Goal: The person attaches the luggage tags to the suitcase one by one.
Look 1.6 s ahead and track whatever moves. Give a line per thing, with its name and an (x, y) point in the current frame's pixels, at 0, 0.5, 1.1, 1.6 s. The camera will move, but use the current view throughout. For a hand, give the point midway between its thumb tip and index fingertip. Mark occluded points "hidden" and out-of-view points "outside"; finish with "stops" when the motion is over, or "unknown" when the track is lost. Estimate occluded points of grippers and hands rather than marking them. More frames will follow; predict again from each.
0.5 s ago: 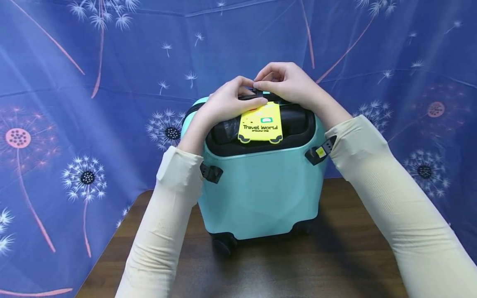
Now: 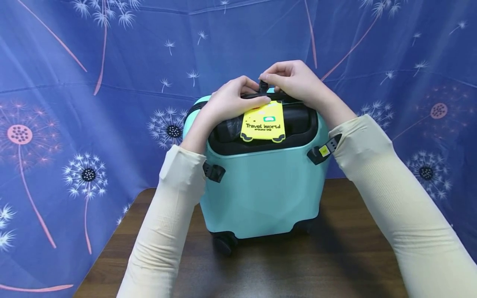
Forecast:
left hand: (268, 92) (266, 93) (263, 91) (268, 139)

